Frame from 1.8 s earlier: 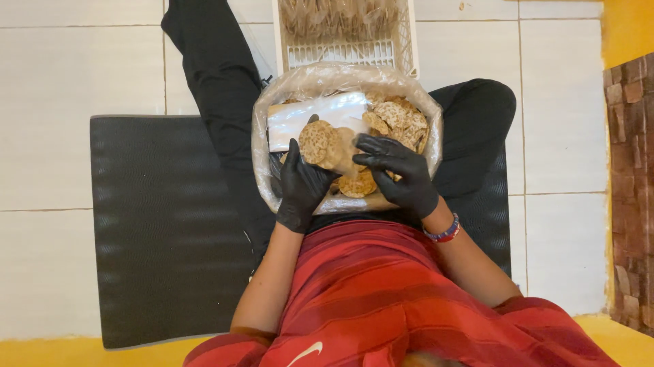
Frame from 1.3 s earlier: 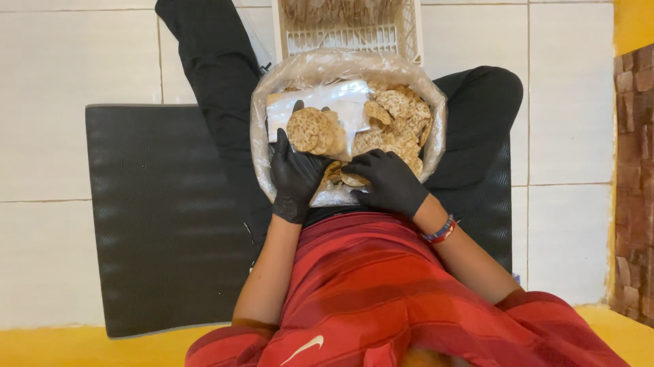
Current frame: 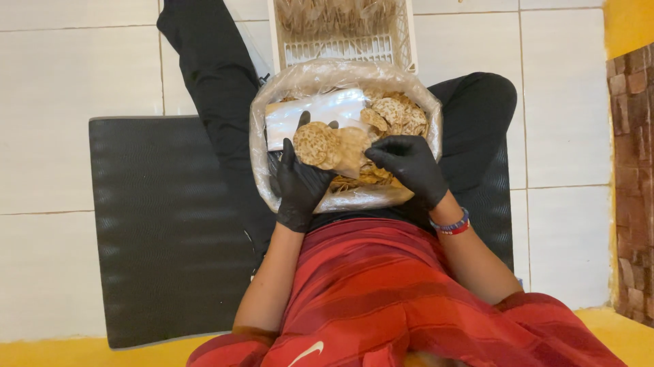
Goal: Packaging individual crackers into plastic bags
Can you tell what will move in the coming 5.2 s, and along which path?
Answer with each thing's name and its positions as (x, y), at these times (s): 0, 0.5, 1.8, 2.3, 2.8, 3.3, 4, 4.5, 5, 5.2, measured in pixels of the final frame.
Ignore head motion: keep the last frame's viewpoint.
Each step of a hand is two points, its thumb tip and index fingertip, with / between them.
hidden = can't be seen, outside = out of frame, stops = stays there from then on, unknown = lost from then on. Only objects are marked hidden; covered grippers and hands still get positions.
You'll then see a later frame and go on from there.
clear plastic bag of crackers: (327, 147) (305, 141) (314, 148) (321, 151) (317, 150) (315, 148) (317, 149) (322, 152) (311, 148) (309, 147)
round speckled cracker: (352, 147) (319, 136) hidden hidden hidden hidden hidden hidden hidden hidden
round speckled cracker: hidden hidden (379, 146) (350, 156) hidden hidden hidden hidden hidden hidden
round speckled cracker: (388, 111) (388, 111) (388, 111) (388, 111) (388, 111) (394, 113) (363, 155) (341, 156) hidden hidden
left hand: (282, 132)/(315, 118) (257, 132)/(291, 113) (266, 133)/(304, 115) (269, 133)/(309, 116) (277, 132)/(306, 117) (279, 133)/(305, 119) (274, 132)/(307, 118) (275, 132)/(311, 119) (265, 136)/(301, 118) (262, 135)/(297, 116)
right hand: (367, 152)/(371, 153) (378, 159)/(378, 148) (388, 162)/(386, 160) (372, 146)/(365, 150) (400, 132)/(399, 121) (401, 118)/(405, 102) (377, 153)/(381, 140) (352, 161)/(358, 144) (389, 136)/(391, 126) (380, 161)/(379, 149)

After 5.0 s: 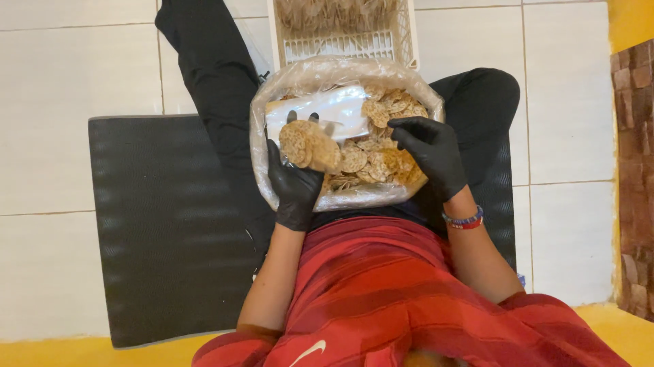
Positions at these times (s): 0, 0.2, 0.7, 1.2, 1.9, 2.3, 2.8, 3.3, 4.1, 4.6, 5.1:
clear plastic bag of crackers: (311, 147) (308, 146) (301, 145) (309, 147) (324, 152) (334, 156) (349, 157) (350, 170) (366, 178) (358, 179) (367, 176)
round speckled cracker: (353, 159) (353, 159) (366, 157) (358, 150) (342, 159) hidden hidden hidden hidden hidden hidden
left hand: (264, 135)/(300, 116) (261, 134)/(296, 114) (256, 134)/(290, 112) (264, 133)/(299, 112) (276, 132)/(314, 114) (306, 125)/(334, 121) (338, 155)/(327, 141) (335, 169)/(339, 177) (365, 188)/(358, 182) (351, 160)/(341, 171) (356, 181)/(352, 179)
right hand: (389, 134)/(391, 124) (381, 159)/(379, 147) (376, 154)/(374, 146) (371, 149)/(369, 152) (353, 157)/(362, 148) (361, 153)/(368, 144) (373, 155)/(383, 149) (363, 170)/(362, 156) (378, 168)/(383, 155) (364, 183)/(372, 157) (382, 175)/(385, 164)

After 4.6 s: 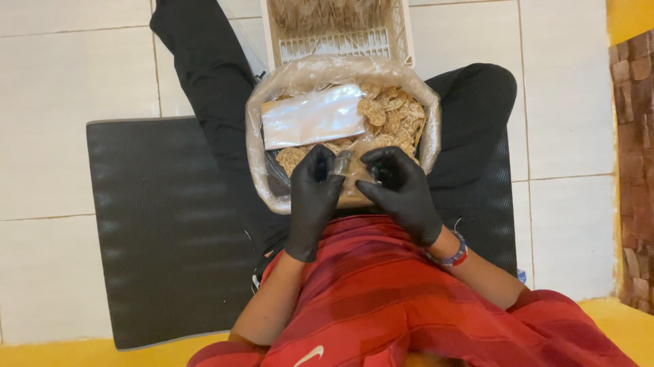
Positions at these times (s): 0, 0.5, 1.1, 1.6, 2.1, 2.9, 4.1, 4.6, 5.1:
clear plastic bag of crackers: (353, 178) (362, 175) (353, 175) (345, 170) (353, 174) (337, 157) (375, 23) outside outside
left hand: (345, 159)/(335, 171) (350, 180)/(346, 179) (336, 170)/(329, 177) (320, 168)/(313, 165) (328, 180)/(337, 171) (312, 151)/(317, 129) (384, 63)/outside (297, 22)/(300, 34) (359, 34)/(371, 32)
right hand: (359, 183)/(367, 156) (377, 174)/(380, 163) (368, 177)/(373, 173) (367, 178)/(367, 167) (374, 169)/(374, 162) (327, 175)/(342, 161) (364, 37)/outside outside outside

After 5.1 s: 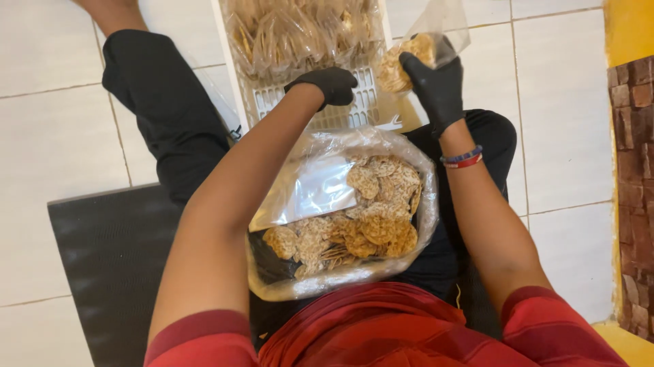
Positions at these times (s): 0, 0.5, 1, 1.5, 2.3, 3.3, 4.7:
clear plastic bag of crackers: (414, 59) (388, 77) (339, 92) (325, 101) (326, 106) (325, 107) (272, 85)
left hand: (342, 93)/(354, 84) (345, 90)/(351, 89) (261, 76)/(262, 78) (226, 44)/(239, 48) (245, 52)/(245, 68) (243, 55)/(241, 44) (239, 60)/(251, 69)
right hand: (404, 56)/(412, 50) (381, 79)/(390, 61) (336, 96)/(345, 81) (321, 105)/(331, 97) (324, 111)/(333, 96) (322, 110)/(330, 96) (258, 100)/(266, 87)

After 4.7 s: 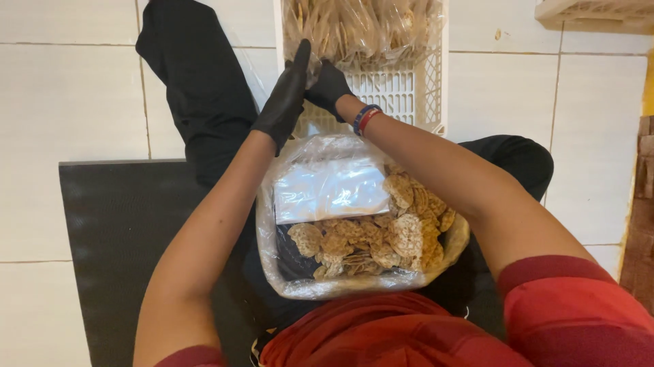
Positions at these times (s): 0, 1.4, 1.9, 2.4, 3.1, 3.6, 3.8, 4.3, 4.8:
clear plastic bag of crackers: (313, 73) (299, 87) stops
stack of flat plastic bags: (331, 191) (331, 191) (331, 191) (330, 183) (331, 193) (336, 197) (340, 198) (340, 206) (355, 262)
empty clear plastic bag: hidden hidden hidden hidden hidden hidden (383, 206) (405, 229) (455, 252)
left hand: (304, 44)/(303, 54) (323, 96)/(314, 112) (314, 151)/(316, 153) (378, 214)/(372, 195) (363, 226)/(363, 225) (366, 238)/(368, 231) (366, 240)/(367, 231) (376, 243)/(369, 221) (435, 251)/(440, 246)
right hand: (296, 87)/(305, 75) (332, 105)/(321, 107) (440, 117)/(427, 111) (394, 197)/(395, 187) (382, 228)/(375, 216) (384, 227)/(391, 216) (391, 225)/(396, 219) (431, 221)/(426, 205) (469, 249)/(474, 238)

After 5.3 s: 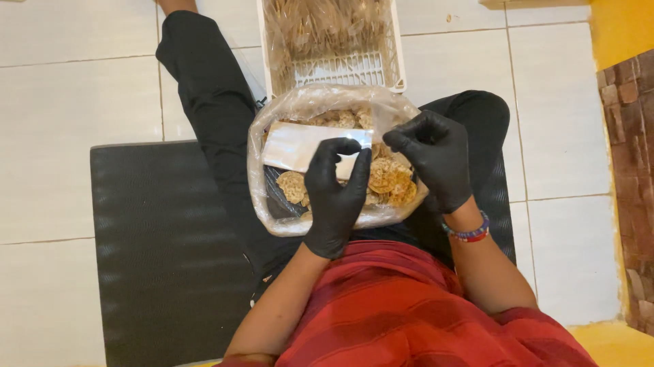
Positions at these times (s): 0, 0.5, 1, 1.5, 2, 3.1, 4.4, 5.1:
empty clear plastic bag: (378, 141) (374, 143) (352, 162) (357, 164) (362, 161) (379, 166) (370, 164) (358, 167)
left hand: (365, 149)/(352, 146) (369, 149)/(355, 146) (333, 159)/(333, 155) (329, 164)/(331, 165) (340, 162)/(336, 169) (361, 164)/(366, 170) (352, 172)/(354, 166) (340, 156)/(336, 160)
right hand: (381, 134)/(393, 132) (363, 158)/(372, 161) (364, 151)/(371, 149) (374, 152)/(381, 153) (381, 148)/(390, 145) (389, 151)/(391, 148) (385, 154)/(388, 145) (374, 173)/(381, 169)

